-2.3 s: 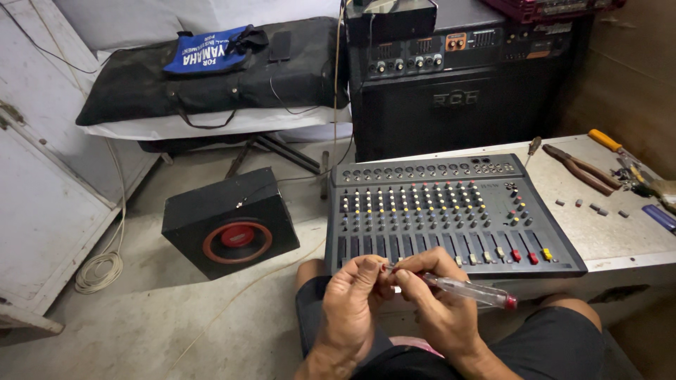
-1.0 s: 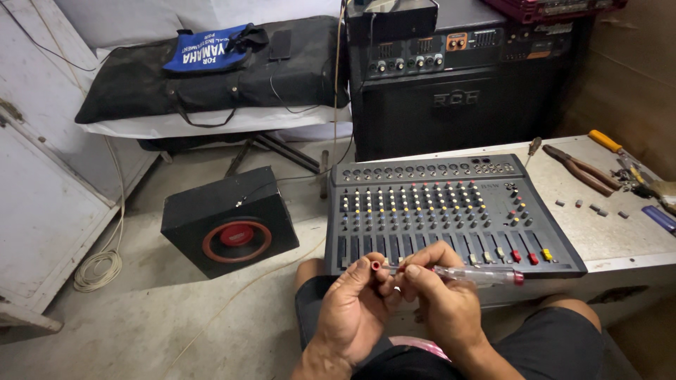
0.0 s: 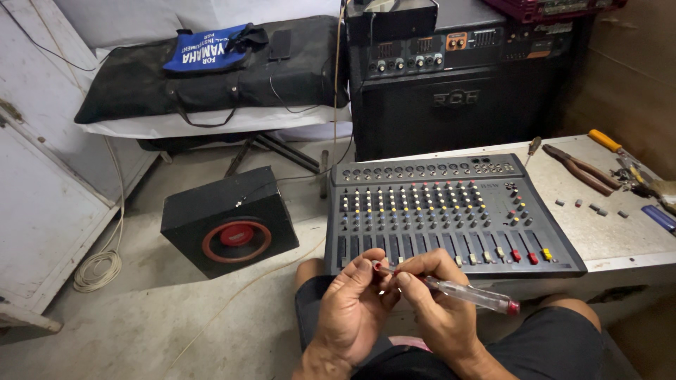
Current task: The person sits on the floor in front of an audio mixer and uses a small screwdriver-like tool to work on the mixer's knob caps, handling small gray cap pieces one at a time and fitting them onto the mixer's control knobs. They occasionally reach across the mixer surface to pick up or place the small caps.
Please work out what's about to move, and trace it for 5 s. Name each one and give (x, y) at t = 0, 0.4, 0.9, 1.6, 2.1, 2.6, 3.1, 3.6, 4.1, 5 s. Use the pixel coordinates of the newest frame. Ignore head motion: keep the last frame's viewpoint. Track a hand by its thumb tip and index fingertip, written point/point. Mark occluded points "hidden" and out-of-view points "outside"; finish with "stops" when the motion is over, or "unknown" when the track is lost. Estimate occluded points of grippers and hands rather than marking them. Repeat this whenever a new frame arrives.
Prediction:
clear tester screwdriver with red cap: (456, 290) (446, 296) (450, 282) (445, 287) (447, 273) (458, 263) (461, 270) (455, 285) (454, 287) (452, 278)
right hand: (405, 278)/(405, 274) (394, 277)/(398, 273) (402, 273)/(402, 274) (396, 274)/(399, 273) (400, 269)/(401, 270) (421, 258)/(420, 259) (416, 264)/(417, 262) (406, 275)/(406, 271) (400, 272)/(404, 269) (403, 268)/(404, 265)

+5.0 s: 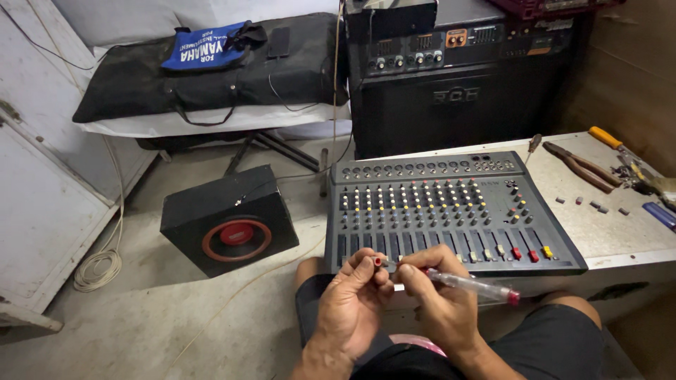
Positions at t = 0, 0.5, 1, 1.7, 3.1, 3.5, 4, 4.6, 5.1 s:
clear tester screwdriver with red cap: (456, 281) (436, 298) (448, 263) (453, 264) (442, 269) (443, 262) (453, 275) (443, 263) (460, 253)
left hand: (364, 260)/(370, 256) (367, 261)/(372, 255) (357, 256)/(365, 256) (355, 256)/(365, 260) (369, 263)/(377, 262) (368, 263)/(376, 260) (363, 261)/(374, 261) (369, 264)/(379, 269) (357, 257)/(372, 271)
right hand: (406, 270)/(407, 267) (389, 274)/(394, 269) (411, 263)/(410, 263) (410, 260)/(410, 259) (397, 266)/(397, 267) (406, 258)/(405, 261) (407, 269)/(407, 269) (402, 264)/(402, 268) (427, 254)/(427, 258)

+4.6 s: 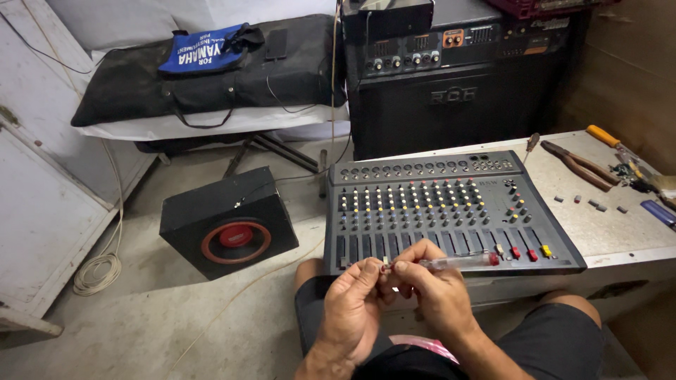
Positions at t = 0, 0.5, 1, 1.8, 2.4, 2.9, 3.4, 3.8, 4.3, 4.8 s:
clear tester screwdriver with red cap: (444, 263) (460, 254) (463, 274) (439, 308) (444, 314) (444, 311) (458, 330) (450, 350) (443, 352) (450, 336)
small gray and red knob cap: (383, 269) (373, 266) (374, 269) (383, 278) (384, 281) (385, 280) (368, 276) (369, 280) (376, 284) (381, 286)
left hand: (369, 265)/(380, 270) (358, 258)/(373, 272) (356, 262)/(373, 275) (365, 276)/(378, 270) (369, 276)/(389, 274) (370, 278)/(387, 273) (356, 278)/(367, 276) (358, 278)/(370, 279) (367, 286)/(379, 281) (371, 285)/(384, 283)
right hand: (403, 265)/(403, 269) (428, 255)/(428, 259) (419, 261)/(414, 251) (387, 293)/(398, 268) (393, 295)/(403, 276) (395, 293)/(404, 273) (419, 300)/(403, 268) (410, 319)/(424, 316) (395, 316)/(411, 311) (401, 307)/(412, 303)

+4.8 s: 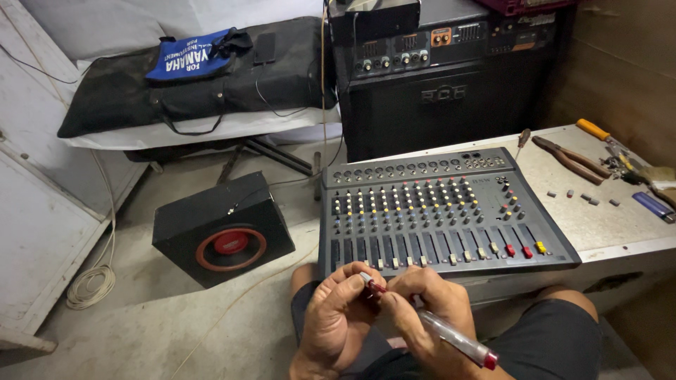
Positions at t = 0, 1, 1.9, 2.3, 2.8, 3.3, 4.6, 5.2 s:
clear tester screwdriver with red cap: (433, 323) (427, 318) (430, 296) (418, 297) (419, 298) (419, 299) (421, 298) (429, 268)
small gray and red knob cap: (367, 279) (365, 273) (367, 269) (373, 270) (373, 271) (374, 273) (374, 271) (382, 269)
left hand: (356, 279)/(369, 276) (351, 270)/(363, 269) (353, 266)/(359, 265) (356, 266)/(367, 264) (356, 269)/(365, 263) (357, 272)/(367, 264) (360, 271)/(366, 267) (379, 278)/(381, 268)
right hand: (385, 298)/(396, 294) (381, 289)/(393, 287) (391, 272)/(386, 261) (376, 282)/(384, 266) (377, 285)/(385, 268) (376, 283)/(385, 270) (384, 279)/(389, 272) (394, 264)/(395, 264)

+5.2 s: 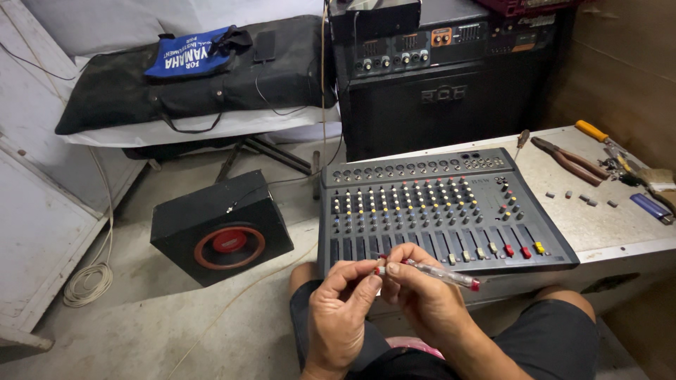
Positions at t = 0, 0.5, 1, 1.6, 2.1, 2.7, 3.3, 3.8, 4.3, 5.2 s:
clear tester screwdriver with red cap: (428, 269) (427, 267) (426, 273) (414, 303) (415, 302) (418, 302) (436, 295) (460, 275) (448, 276) (450, 299)
small gray and red knob cap: (380, 270) (378, 272) (369, 265) (374, 271) (374, 272) (376, 273) (375, 273) (373, 272) (363, 270) (361, 266)
left hand: (377, 279)/(379, 268) (378, 278)/(380, 267) (360, 268)/(369, 262) (359, 270)/(371, 273) (361, 272)/(368, 266) (362, 274)/(371, 269) (361, 274)/(370, 268) (358, 272)/(368, 266) (355, 270)/(363, 264) (349, 261)/(362, 258)
right hand: (393, 264)/(393, 265) (393, 262)/(393, 266) (390, 263)/(393, 259) (379, 284)/(388, 269) (380, 282)/(390, 270) (378, 284)/(390, 270) (404, 273)/(399, 264) (431, 248)/(425, 243) (420, 251)/(418, 247) (408, 284)/(405, 273)

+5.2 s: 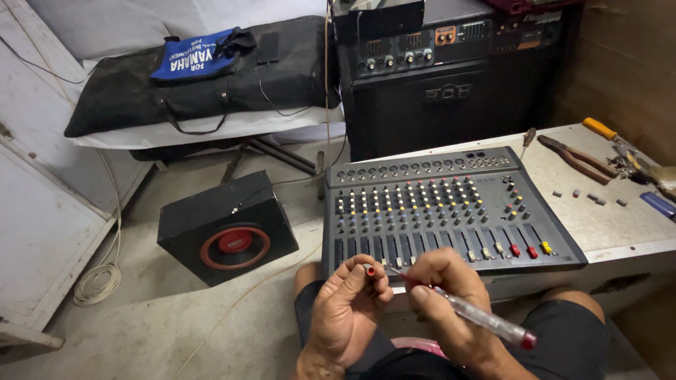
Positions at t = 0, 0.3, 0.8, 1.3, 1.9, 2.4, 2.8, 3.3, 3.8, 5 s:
clear tester screwdriver with red cap: (463, 307) (440, 316) (439, 308) (433, 306) (446, 294) (455, 294) (420, 298) (431, 287) (429, 287) (437, 271)
small gray and red knob cap: (370, 271) (367, 270) (368, 272) (371, 272) (379, 279) (371, 271) (377, 268) (379, 269) (380, 267) (396, 248)
left hand: (357, 267)/(370, 263) (356, 270)/(369, 262) (356, 270)/(368, 262) (360, 272)/(371, 266) (371, 279)/(380, 274) (358, 269)/(370, 264) (365, 271)/(372, 264) (369, 272)/(375, 263) (371, 272)/(374, 261) (390, 253)/(393, 244)
right hand: (418, 291)/(415, 280) (402, 299)/(401, 293) (398, 291)/(399, 282) (392, 288)/(394, 281) (408, 287)/(404, 284) (412, 272)/(409, 263) (384, 283)/(392, 264) (389, 278)/(394, 263) (389, 277)/(394, 263) (404, 254)/(408, 243)

